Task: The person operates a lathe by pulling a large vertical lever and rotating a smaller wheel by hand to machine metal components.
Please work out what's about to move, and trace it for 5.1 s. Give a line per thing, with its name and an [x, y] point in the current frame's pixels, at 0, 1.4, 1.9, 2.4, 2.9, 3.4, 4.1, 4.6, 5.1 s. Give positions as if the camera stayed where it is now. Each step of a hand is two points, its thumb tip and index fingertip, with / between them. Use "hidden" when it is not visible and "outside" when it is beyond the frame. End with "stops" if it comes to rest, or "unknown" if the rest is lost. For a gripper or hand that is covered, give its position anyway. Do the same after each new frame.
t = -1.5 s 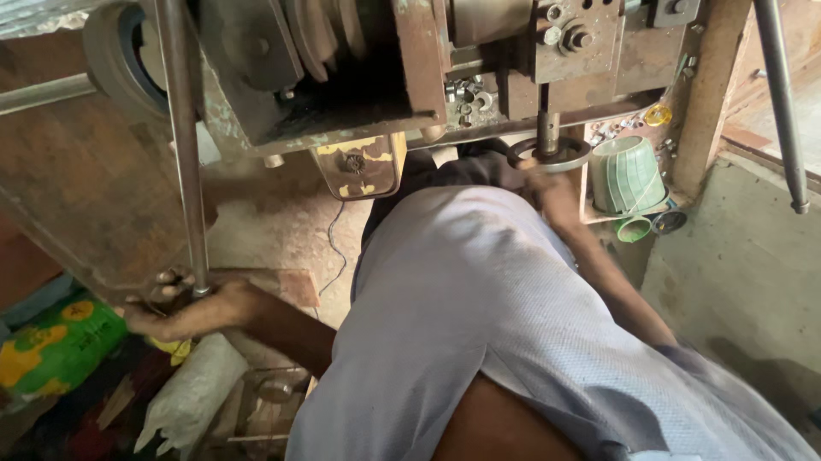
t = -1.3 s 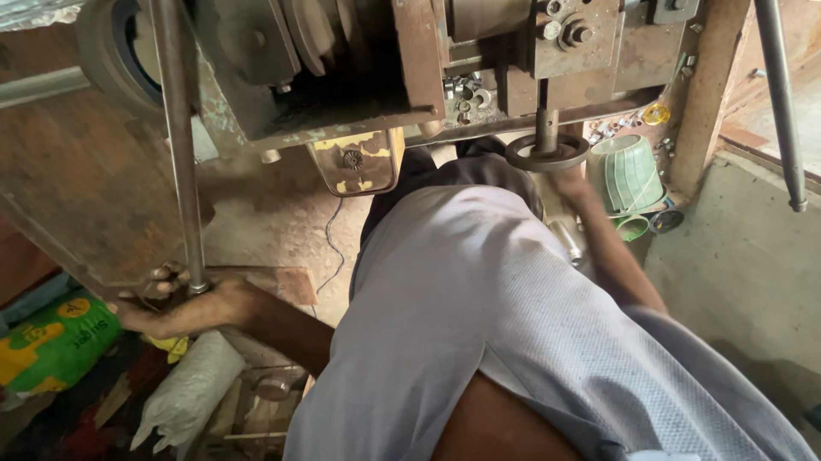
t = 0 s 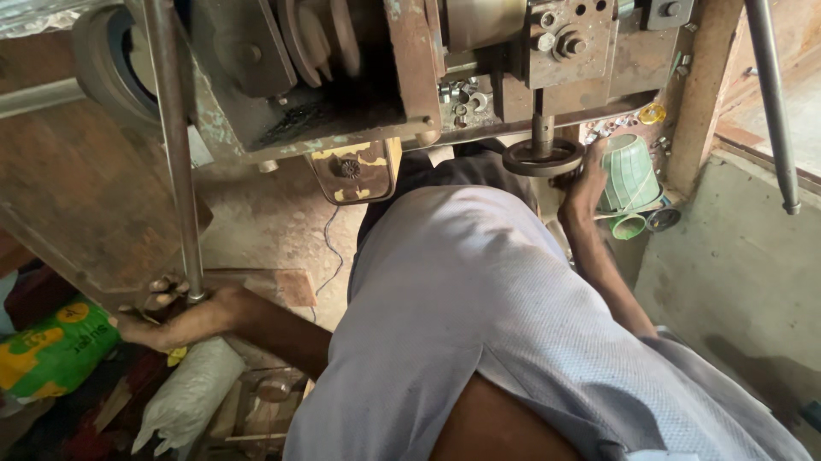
left hand: [115, 323]/[129, 303] [116, 321]/[127, 298] [115, 319]/[117, 295] [118, 323]/[114, 294] [120, 323]/[109, 292] [119, 322]/[117, 285] [131, 328]/[140, 301] [113, 327]/[105, 294] [124, 326]/[106, 295]
right hand: [598, 147]/[564, 147] [520, 188]/[515, 184] [516, 181]/[515, 183] [580, 153]/[556, 151] [616, 134]/[563, 141] [576, 152]/[555, 160] [535, 159]/[520, 151] [545, 159]/[540, 147] [614, 137]/[568, 140]

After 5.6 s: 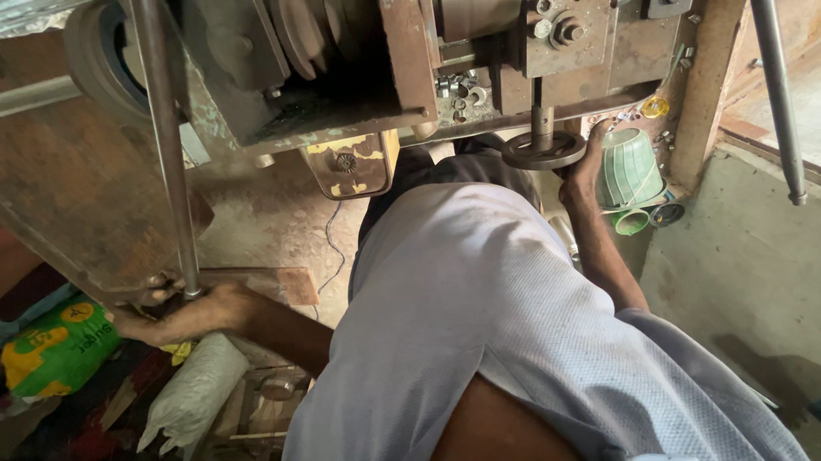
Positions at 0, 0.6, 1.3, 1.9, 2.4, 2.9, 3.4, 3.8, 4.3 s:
left hand: [120, 323]/[107, 292] [120, 315]/[127, 287] [114, 322]/[108, 289] [119, 326]/[117, 291] [124, 323]/[106, 293] [219, 288]/[129, 309] [121, 323]/[110, 293] [120, 322]/[109, 295] [116, 317]/[124, 296]
right hand: [609, 127]/[557, 135] [559, 182]/[543, 190] [557, 165]/[544, 166] [611, 134]/[562, 138] [611, 139]/[561, 144] [565, 183]/[555, 193] [521, 171]/[505, 153] [505, 178]/[508, 166] [611, 136]/[564, 140]

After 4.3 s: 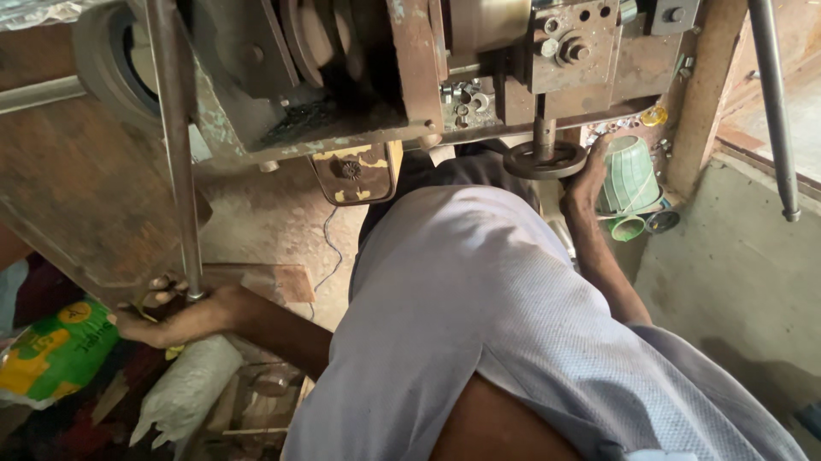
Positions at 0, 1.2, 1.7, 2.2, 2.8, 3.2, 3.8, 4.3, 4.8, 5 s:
left hand: [115, 319]/[122, 298] [139, 328]/[143, 296] [109, 324]/[115, 293] [140, 317]/[119, 293] [155, 334]/[120, 294] [117, 323]/[120, 288] [112, 318]/[108, 289] [115, 319]/[116, 291] stops
right hand: [611, 141]/[564, 144] [532, 161]/[519, 158] [555, 164]/[546, 143] [609, 141]/[566, 144] [586, 152]/[553, 156] [572, 176]/[560, 177] [539, 179]/[518, 175] [580, 154]/[553, 163] [615, 135]/[561, 138] [611, 133]/[561, 140]

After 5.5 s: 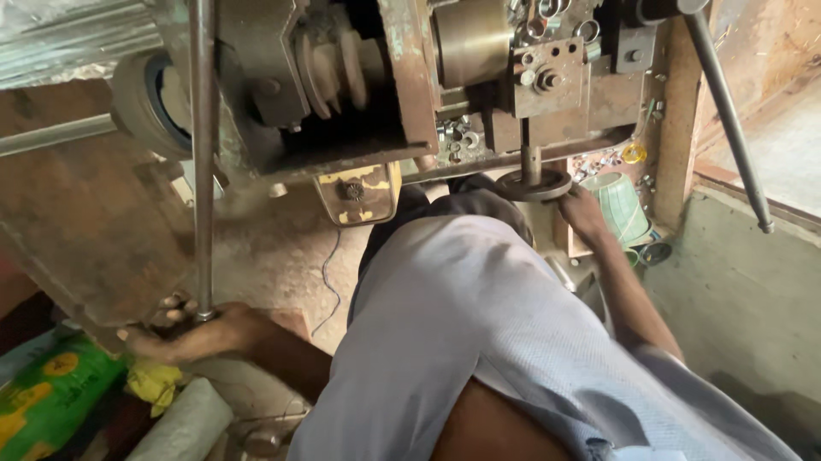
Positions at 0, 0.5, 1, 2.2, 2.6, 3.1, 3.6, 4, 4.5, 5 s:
long steel lathe lever: [203, 160] [217, 149] [203, 153] [220, 162] [225, 160] [197, 156] [194, 152] [200, 151] [193, 154] [187, 163]
left hand: [158, 335]/[124, 329] [138, 340]/[147, 306] [127, 331]/[135, 307] [170, 331]/[172, 302] [230, 297]/[192, 313] [148, 350]/[136, 320] [127, 337]/[112, 305] [133, 330]/[116, 304] [132, 333]/[115, 306] [133, 346]/[112, 313]
right hand: [554, 198]/[540, 191] [519, 191]/[509, 182] [504, 202]/[500, 198] [528, 192]/[536, 198] [532, 193]/[534, 188] [502, 199]/[495, 186] [525, 191]/[520, 179] [597, 170]/[561, 172] [597, 162]/[551, 176] [589, 152]/[541, 166]

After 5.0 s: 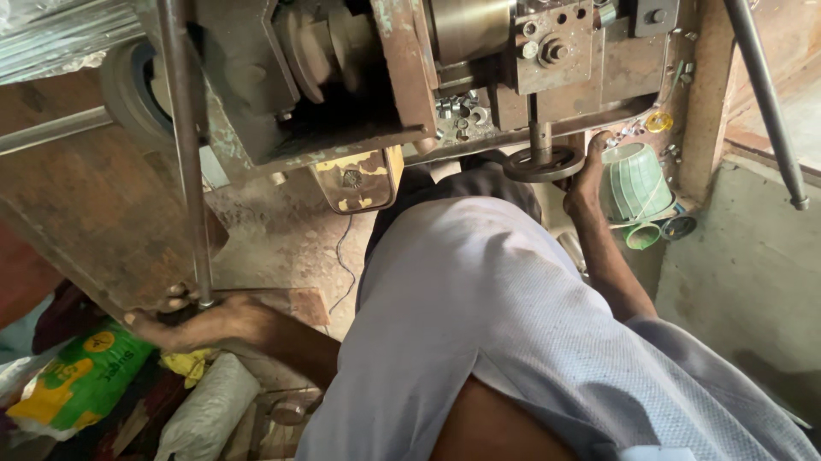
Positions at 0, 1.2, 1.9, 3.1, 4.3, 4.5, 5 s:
left hand: [142, 334]/[121, 301] [144, 355]/[133, 322] [139, 328]/[141, 296] [141, 338]/[136, 302] [137, 331]/[147, 301] stops
right hand: [608, 136]/[556, 151] [520, 161]/[486, 167] [610, 158]/[565, 163] [530, 201]/[523, 204] [612, 156]/[565, 159] [611, 155]/[562, 158] [527, 184]/[526, 192]

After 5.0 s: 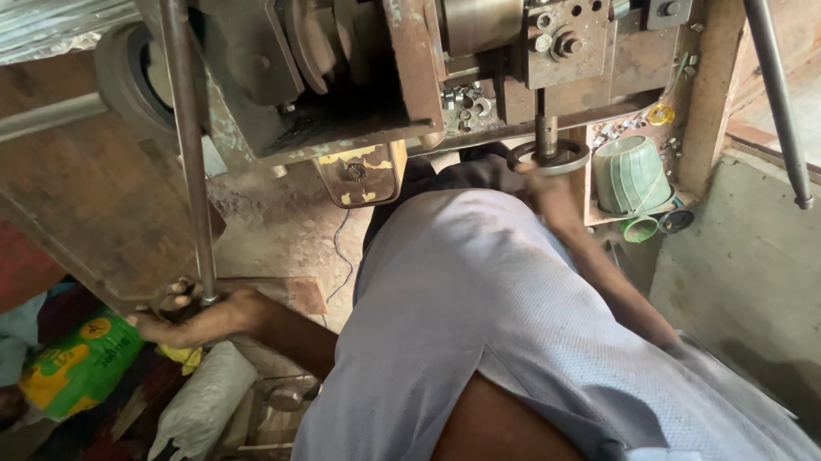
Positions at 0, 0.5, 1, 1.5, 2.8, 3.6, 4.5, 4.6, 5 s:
left hand: [134, 324]/[143, 301] [136, 323]/[144, 298] [124, 321]/[139, 302] [129, 325]/[142, 302] [155, 333]/[133, 307] [124, 323]/[147, 302] [129, 320]/[148, 299] [133, 320]/[140, 298] [137, 320]/[150, 297]
right hand: [528, 169]/[528, 178] [512, 171]/[512, 164] [569, 170]/[532, 189] [610, 140]/[566, 151] [521, 165]/[518, 166] [556, 175]/[542, 188] [538, 173]/[523, 174] [517, 165]/[507, 164] [520, 180]/[504, 171]

